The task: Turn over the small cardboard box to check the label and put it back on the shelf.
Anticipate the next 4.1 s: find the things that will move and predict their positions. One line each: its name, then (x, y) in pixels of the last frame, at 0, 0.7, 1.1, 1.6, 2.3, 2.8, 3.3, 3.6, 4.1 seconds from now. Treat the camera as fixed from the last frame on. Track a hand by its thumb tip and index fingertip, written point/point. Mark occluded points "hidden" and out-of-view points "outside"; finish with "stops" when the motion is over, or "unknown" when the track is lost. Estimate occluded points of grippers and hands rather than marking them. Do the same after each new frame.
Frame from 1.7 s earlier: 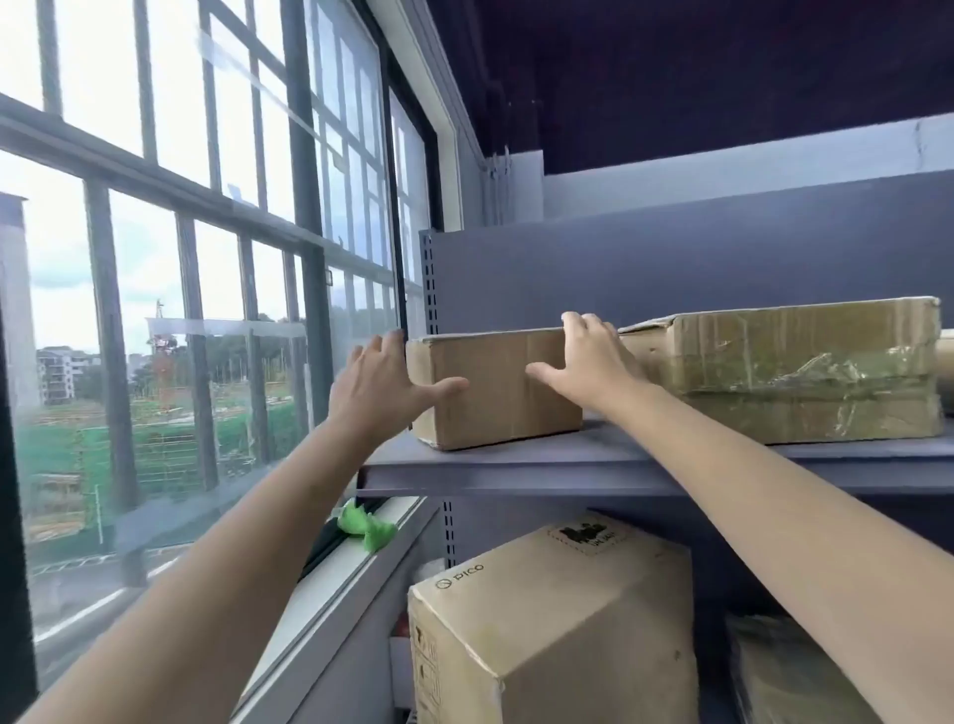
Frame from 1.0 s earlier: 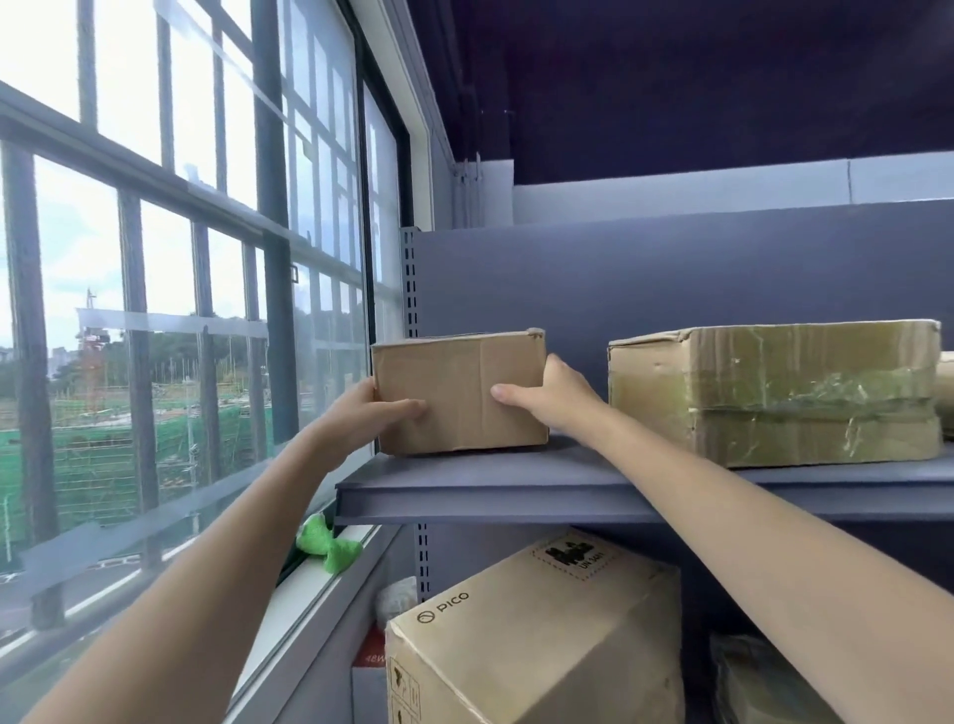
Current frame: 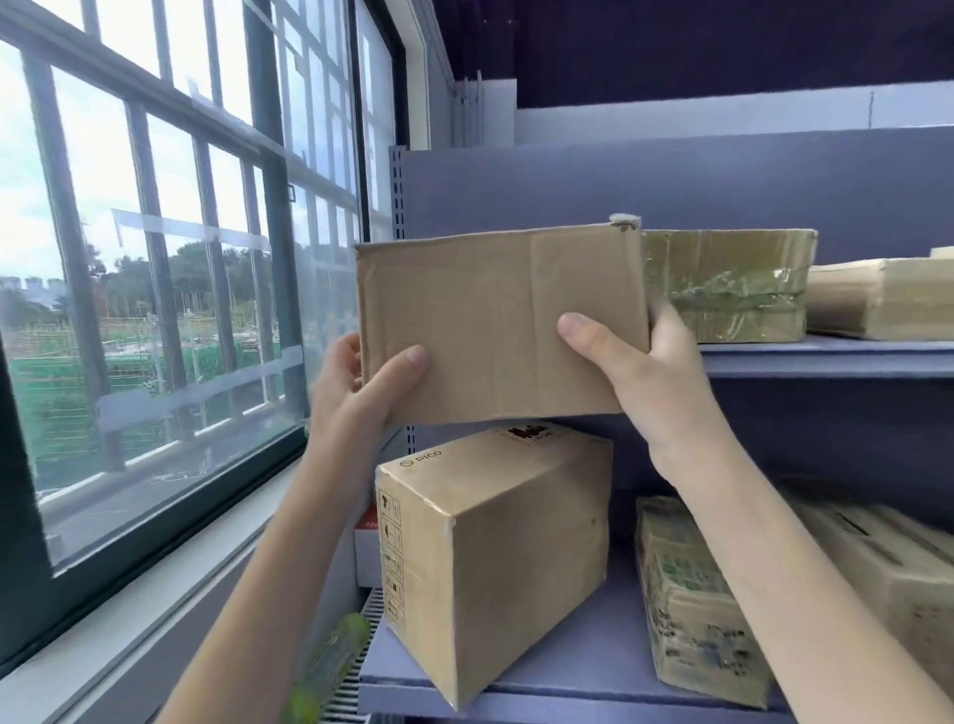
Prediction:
small cardboard box with yellow-marked label: (501, 324) (519, 351) (534, 391) (516, 419) (496, 411) (515, 384) (497, 380) (498, 399) (497, 437)
left hand: (432, 360)/(408, 328) (411, 360)/(427, 366) (455, 435)/(431, 326) (422, 414)/(441, 373) (446, 369)/(438, 337) (527, 472)/(479, 377) (517, 476)/(461, 390) (444, 422)/(388, 355) (435, 437)/(423, 383)
right hand: (553, 320)/(592, 292) (569, 419)/(630, 262) (626, 417)/(599, 305) (620, 433)/(587, 350) (562, 493)/(521, 429) (559, 463)/(527, 411) (525, 486)/(546, 415) (570, 471)/(567, 414) (577, 459)/(563, 390)

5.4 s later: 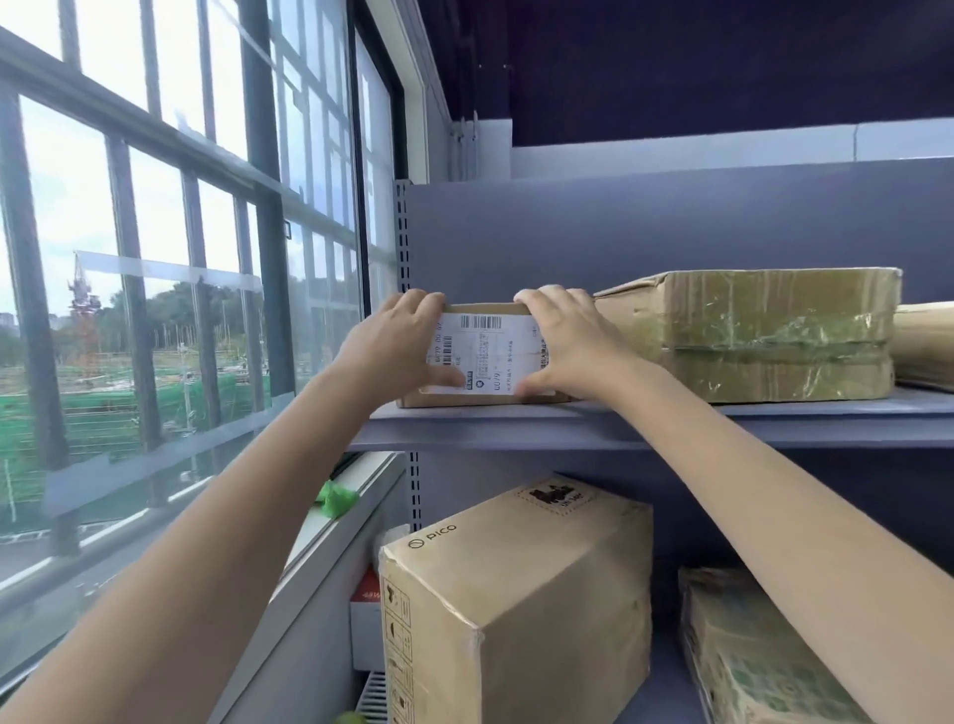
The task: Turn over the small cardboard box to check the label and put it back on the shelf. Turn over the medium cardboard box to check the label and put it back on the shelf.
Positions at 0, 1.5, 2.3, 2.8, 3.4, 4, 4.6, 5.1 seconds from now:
medium cardboard box with glossy tape: (757, 336) (757, 336) (765, 336) (890, 244) outside (910, 384) (953, 465) outside
left hand: (468, 371)/(445, 291) (485, 348)/(459, 292) (728, 366)/(668, 325) (790, 250)/(717, 210) outside/(824, 211) (747, 270)/(780, 275) (861, 250)/(905, 252) (862, 351)/(711, 235)
right hand: (510, 388)/(514, 294) (571, 322)/(571, 225) (853, 368)/(879, 315) outside outside outside outside/(952, 406) outside

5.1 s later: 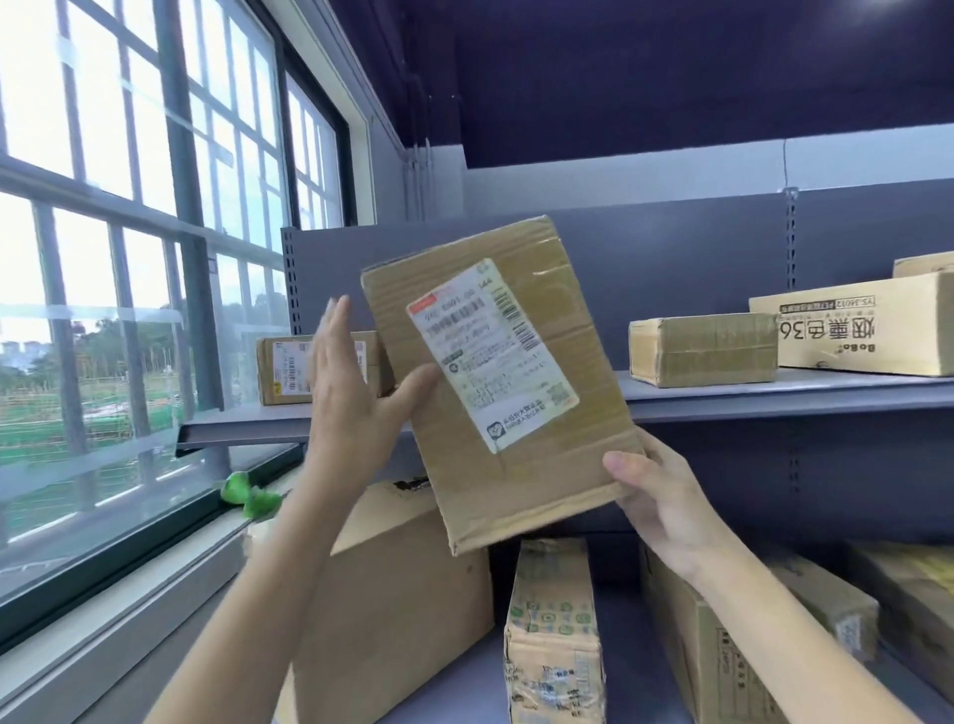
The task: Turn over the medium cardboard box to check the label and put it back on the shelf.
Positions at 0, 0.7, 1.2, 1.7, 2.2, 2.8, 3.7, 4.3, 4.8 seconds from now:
medium cardboard box with glossy tape: (501, 384) (475, 406) (455, 496) (463, 585) (523, 676) (527, 608) (476, 568) (492, 563) (476, 470)
left hand: (433, 366)/(354, 297) (431, 487)/(406, 414) (402, 574)/(390, 493) (417, 633)/(405, 569) (475, 715)/(456, 629) (466, 623)/(451, 565) (405, 551)/(393, 499) (372, 542)/(357, 476) (376, 526)/(359, 476)
right hand: (609, 477)/(571, 424) (559, 516)/(545, 420) (513, 579)/(531, 455) (488, 671)/(547, 557) outside/(606, 655) (571, 683)/(618, 585) (583, 708)/(555, 631) (624, 650)/(615, 576) (604, 438)/(597, 405)

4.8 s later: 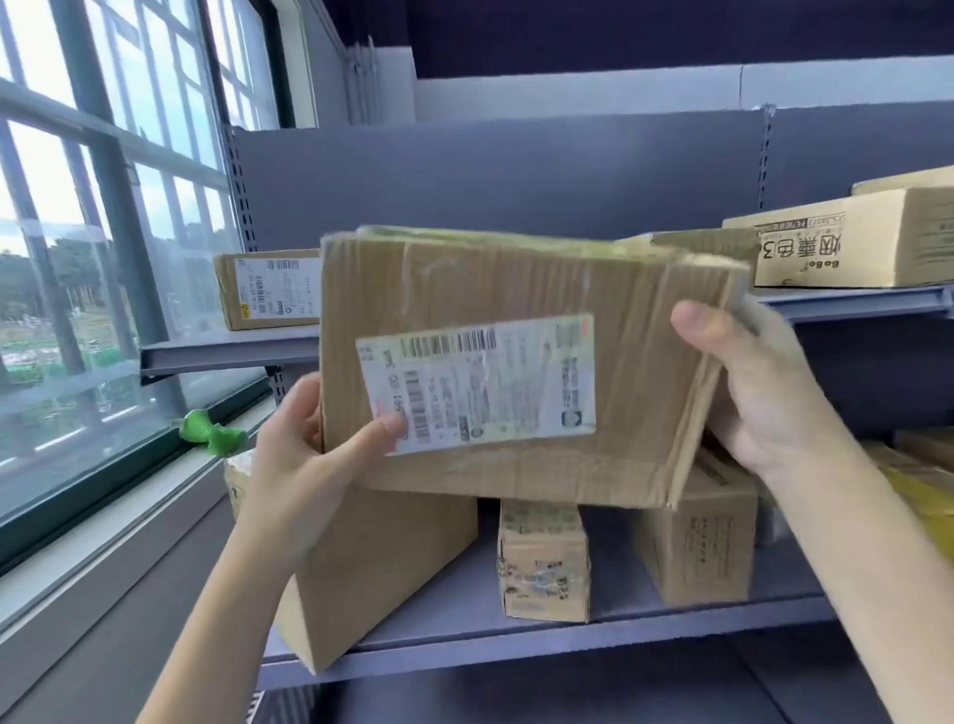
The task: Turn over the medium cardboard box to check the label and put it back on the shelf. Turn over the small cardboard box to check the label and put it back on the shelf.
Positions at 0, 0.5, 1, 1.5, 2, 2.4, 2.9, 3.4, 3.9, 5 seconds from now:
medium cardboard box with glossy tape: (522, 367) (492, 247) (488, 238) (487, 245) (483, 248) stops
small cardboard box with blue-marked label: (698, 245) (698, 245) (698, 245) (698, 245) (698, 245) (698, 245) (698, 245) (698, 245) (706, 262) (767, 252)
left hand: (414, 430)/(383, 385) (423, 285)/(385, 253) (430, 265)/(370, 214) (457, 278)/(388, 205) (458, 274)/(401, 211) (448, 278)/(404, 220) (473, 272)/(456, 216) (655, 251)/(635, 204) (668, 263)/(654, 276) (737, 235)/(727, 211)
right hand: (678, 318)/(651, 295) (590, 155)/(602, 132) (537, 192)/(602, 108) (512, 266)/(574, 166) (516, 275)/(559, 179) (518, 276)/(556, 186) (576, 259)/(600, 185) (744, 243)/(777, 189) (734, 271)/(735, 264) (821, 229)/(795, 210)

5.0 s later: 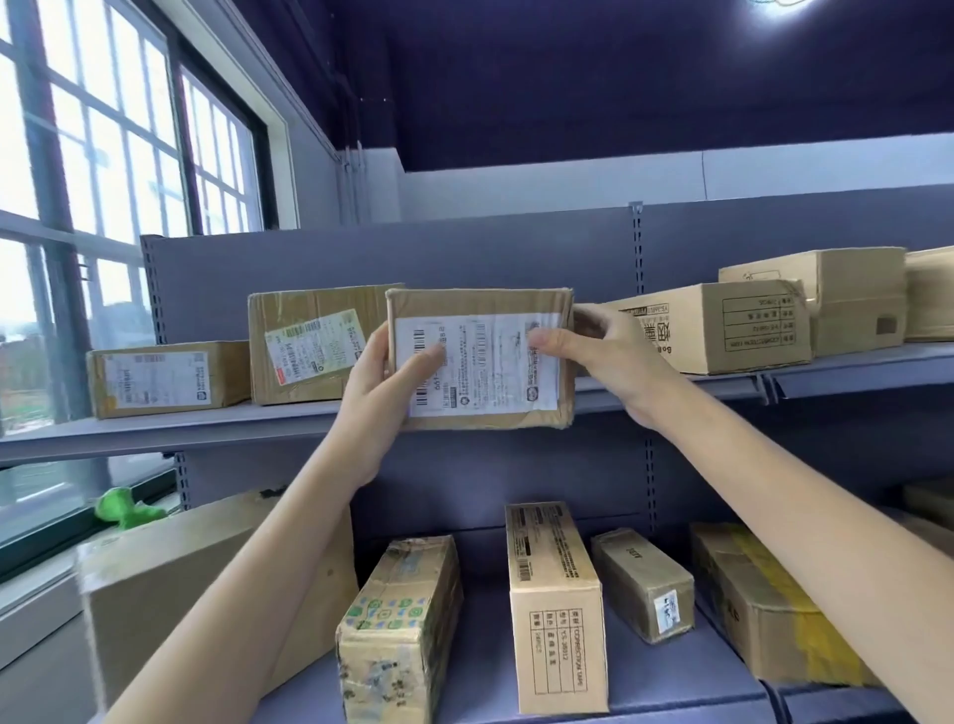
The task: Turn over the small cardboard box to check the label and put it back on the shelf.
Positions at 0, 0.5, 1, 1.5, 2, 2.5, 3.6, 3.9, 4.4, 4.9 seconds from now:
small cardboard box with blue-marked label: (480, 358) (478, 424) (475, 408) (488, 409) (507, 410) (523, 344) (506, 346) stops
left hand: (438, 346)/(436, 323) (441, 396)/(432, 361) (435, 397)/(389, 357) (465, 419)/(428, 358) (455, 396)/(451, 374) (472, 345)/(464, 323) (488, 352)/(459, 310) (486, 352)/(462, 310) (482, 347)/(457, 301) (493, 337)/(477, 294)
right hand: (526, 337)/(528, 316) (517, 421)/(521, 382) (529, 442)/(515, 424) (528, 458)/(511, 416) (548, 409)/(557, 349) (562, 326)/(591, 272) (527, 356)/(538, 310) (524, 353)/(531, 312) (529, 351)/(529, 303) (567, 335)/(566, 287)

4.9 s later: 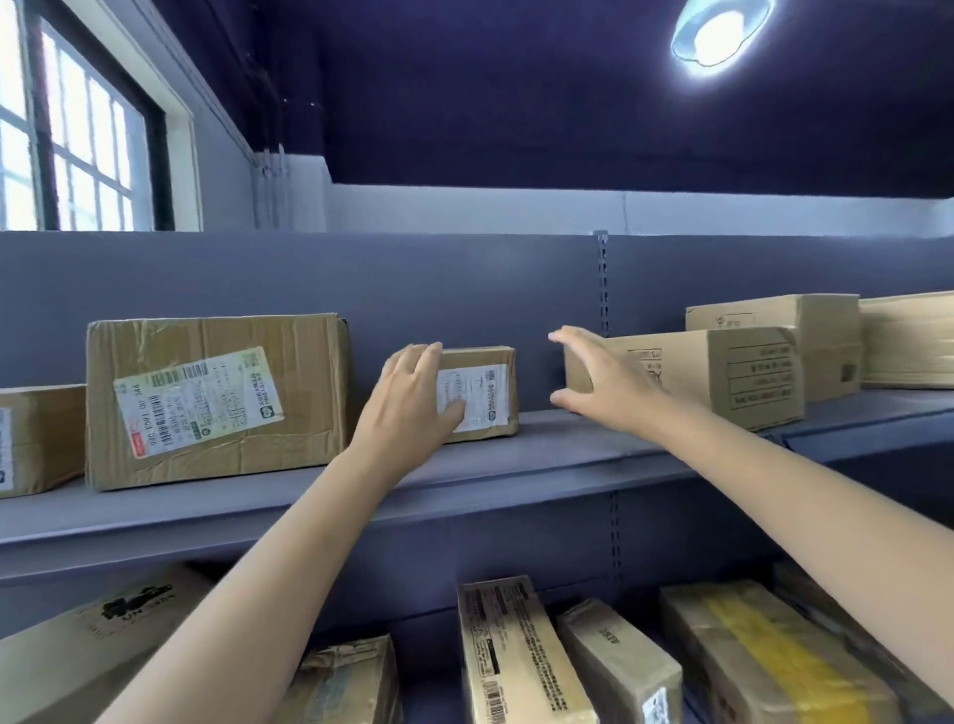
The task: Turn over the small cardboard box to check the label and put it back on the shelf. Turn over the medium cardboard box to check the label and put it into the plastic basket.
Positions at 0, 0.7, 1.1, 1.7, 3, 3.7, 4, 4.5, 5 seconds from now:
medium cardboard box with printed Chinese text: (701, 378) (701, 378) (701, 378) (708, 366) (734, 325) (741, 310) (781, 287) (772, 282) (831, 294)
left hand: (458, 391)/(436, 333) (618, 405)/(598, 346) (730, 404)/(688, 359) (725, 415)/(695, 395) (787, 217)/(731, 172) (712, 468)/(692, 487) (790, 435)/(767, 421) (769, 353)/(718, 291) (814, 309)/(801, 268)
right hand: (551, 388)/(547, 327) (759, 420)/(749, 377) (831, 412)/(818, 367) (802, 402)/(804, 357) (888, 252)/(932, 155) (876, 234)/(924, 167) outside (945, 317)/(949, 300) outside/(907, 336)

